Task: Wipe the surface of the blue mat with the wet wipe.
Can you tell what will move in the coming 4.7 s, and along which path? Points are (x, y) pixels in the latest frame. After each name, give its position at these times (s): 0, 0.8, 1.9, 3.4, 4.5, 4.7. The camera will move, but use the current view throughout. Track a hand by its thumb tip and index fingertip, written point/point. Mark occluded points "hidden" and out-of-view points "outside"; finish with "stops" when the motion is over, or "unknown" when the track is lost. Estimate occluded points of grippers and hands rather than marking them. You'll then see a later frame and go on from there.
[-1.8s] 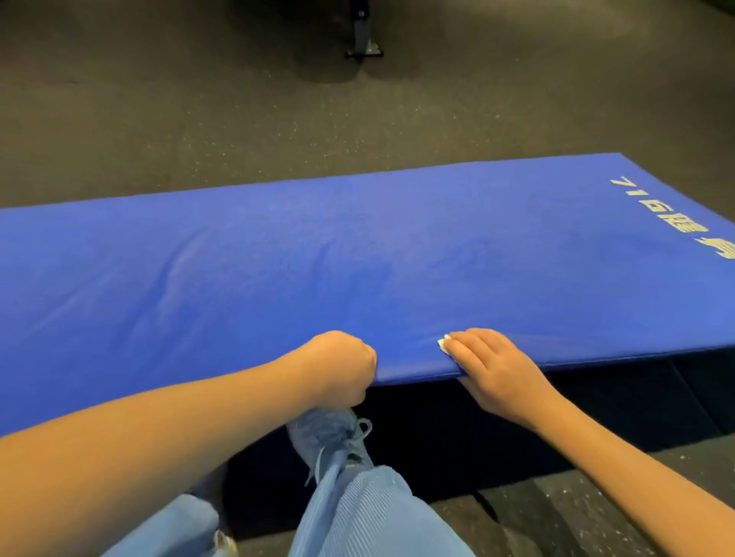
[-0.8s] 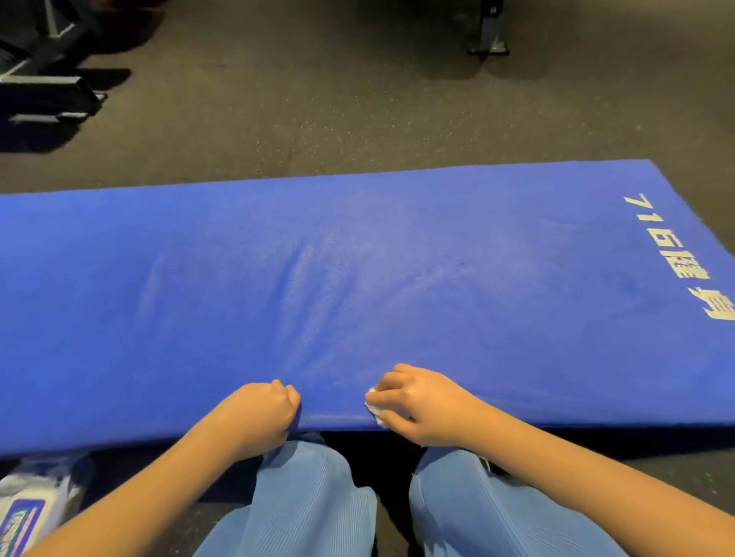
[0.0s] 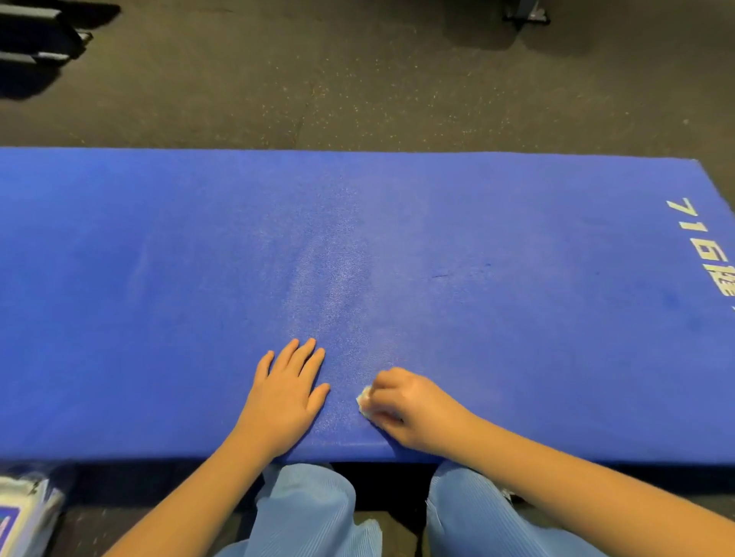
crumpled white wet wipe: (365, 401) (356, 358) (362, 320) (370, 273) (364, 221) (379, 186)
left hand: (320, 389)/(310, 375) (322, 361)/(312, 338) (327, 345)/(322, 314) (332, 313)/(325, 296) (340, 243)/(325, 221) (337, 249)/(320, 235)
right hand: (370, 416)/(371, 420) (368, 366)/(372, 369) (367, 323)/(380, 329) (381, 287)/(385, 284) (370, 226)/(379, 233) (384, 193)/(387, 199)

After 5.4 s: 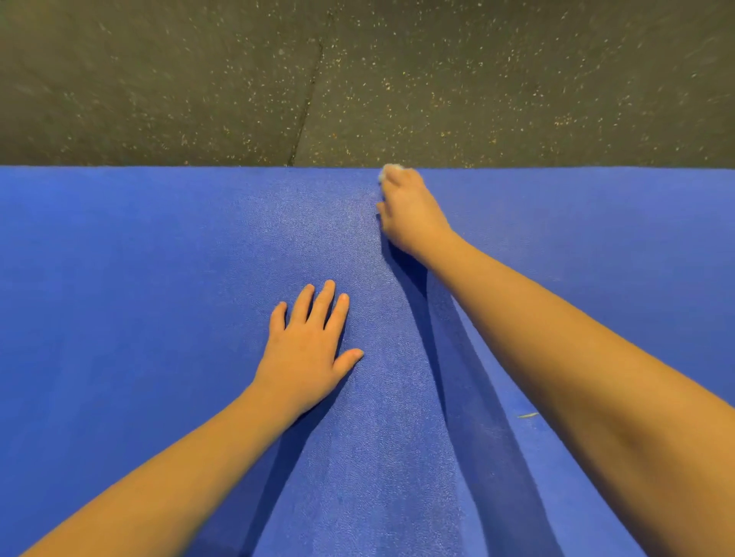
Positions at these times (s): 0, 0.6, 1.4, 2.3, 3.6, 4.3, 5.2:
crumpled white wet wipe: (388, 172) (462, 180) (431, 232) (483, 286) (474, 390) (503, 438) outside
left hand: (355, 350)/(331, 314) (354, 349)/(331, 311) (374, 361)/(334, 319) (382, 377)/(344, 324) (397, 489)/(358, 440) outside/(369, 461) outside/(360, 525)
right hand: (385, 202)/(386, 193) (482, 202)/(472, 204) (449, 243)/(439, 238) (493, 288)/(490, 303) (475, 406)/(486, 421) (511, 447)/(514, 462) outside

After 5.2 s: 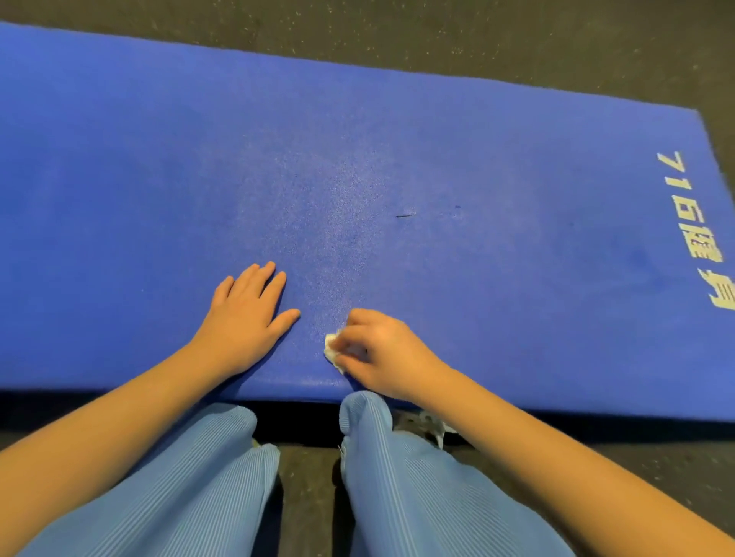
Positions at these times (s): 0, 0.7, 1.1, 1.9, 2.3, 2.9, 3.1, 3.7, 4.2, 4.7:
crumpled white wet wipe: (333, 349) (390, 375) (414, 339) (408, 266) (403, 245) (354, 250) (405, 216) (387, 211) (429, 156) (398, 122)
left hand: (299, 308)/(280, 272) (292, 308)/(278, 270) (292, 309)/(278, 270) (297, 315)/(276, 295) (299, 306)/(285, 280) (301, 303)/(285, 287) (320, 282)/(308, 258) (324, 236)/(317, 214) (342, 189)/(335, 168) (353, 174)/(344, 135)
right hand: (336, 356)/(341, 360) (396, 382)/(396, 381) (419, 342)/(423, 355) (412, 271)/(415, 280) (411, 248)/(412, 259) (360, 266)/(364, 269) (414, 216)/(413, 227) (391, 219)/(399, 226) (438, 161)/(433, 170) (406, 147)/(400, 144)

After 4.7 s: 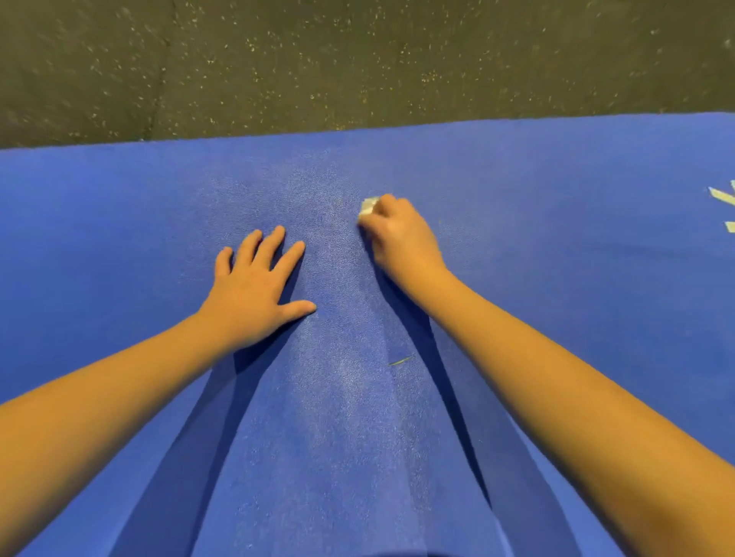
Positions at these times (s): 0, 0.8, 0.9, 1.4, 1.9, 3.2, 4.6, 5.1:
crumpled white wet wipe: (367, 208) (343, 138) (419, 121) (374, 179) (453, 201) (438, 351) outside outside
left hand: (319, 301)/(299, 238) (315, 305)/(288, 263) (313, 306)/(291, 259) (314, 301)/(293, 249) (323, 338)/(300, 286) (351, 451)/(327, 367) (390, 554)/(338, 448) outside/(351, 460)
right hand: (384, 239)/(376, 236) (337, 179)/(346, 141) (395, 145)/(417, 123) (368, 222)/(376, 190) (466, 215)/(458, 222) (443, 348)/(451, 357) outside (496, 556)/outside

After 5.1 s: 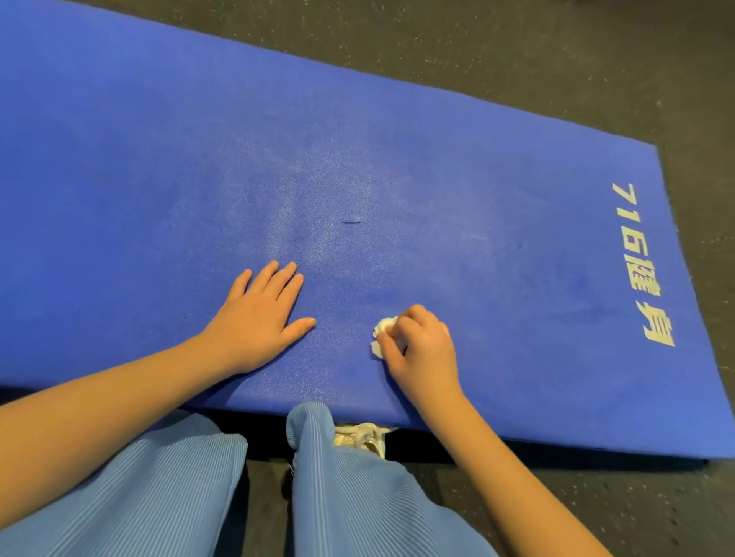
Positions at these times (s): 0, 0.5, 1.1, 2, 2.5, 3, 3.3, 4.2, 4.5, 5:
crumpled white wet wipe: (384, 334) (399, 390) (402, 375) (424, 278) (421, 248) (372, 245) (406, 211) (389, 176) (415, 151) (390, 124)
left hand: (311, 321)/(299, 273) (313, 321)/(298, 272) (312, 320)/(298, 273) (315, 318)/(300, 270) (322, 294)/(292, 291) (321, 276)/(308, 260) (315, 259)/(304, 242) (327, 227)/(312, 221) (339, 190)/(331, 160) (331, 193)/(338, 153)
right hand: (381, 327)/(395, 344) (396, 391)/(413, 406) (407, 379)/(407, 395) (432, 285)/(432, 291) (421, 260)/(416, 259) (378, 246)/(380, 253) (410, 209)/(413, 216) (393, 178)/(396, 188) (423, 150)/(423, 162) (398, 135)/(395, 136)

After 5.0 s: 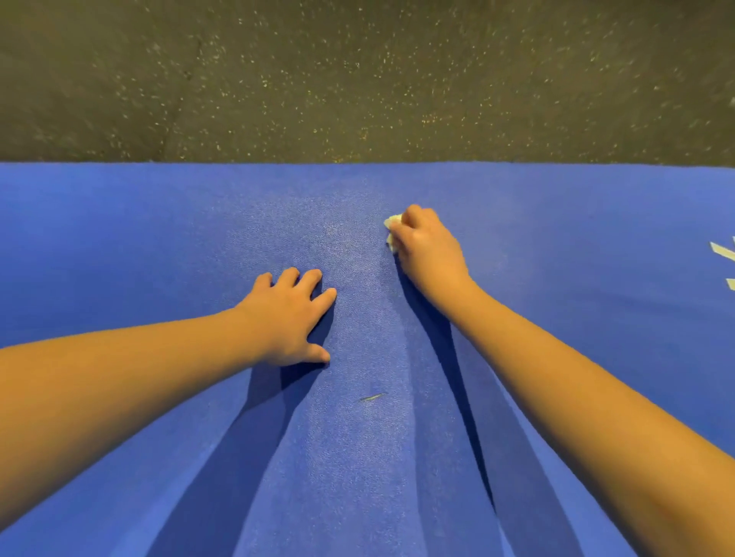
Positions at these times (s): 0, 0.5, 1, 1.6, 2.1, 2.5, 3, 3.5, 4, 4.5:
crumpled white wet wipe: (393, 229) (400, 178) (471, 168) (483, 200) (467, 250) (460, 305) (501, 309) (468, 351) (472, 395) (518, 399)
left hand: (332, 352)/(333, 284) (367, 334)/(361, 256) (363, 336)/(359, 257) (367, 333)/(361, 254) (388, 331)/(373, 266) (400, 345)/(384, 276) (411, 367)/(391, 298) (416, 399)/(397, 326) (412, 417)/(394, 339) (425, 464)/(401, 386)
right hand: (405, 242)/(402, 242) (410, 188)/(404, 178) (460, 180)/(469, 182) (496, 208)/(493, 204) (479, 261)/(479, 268) (471, 313)/(473, 310) (506, 308)/(516, 324) (471, 351)/(465, 365) (477, 401)/(483, 410) (523, 399)/(524, 415)

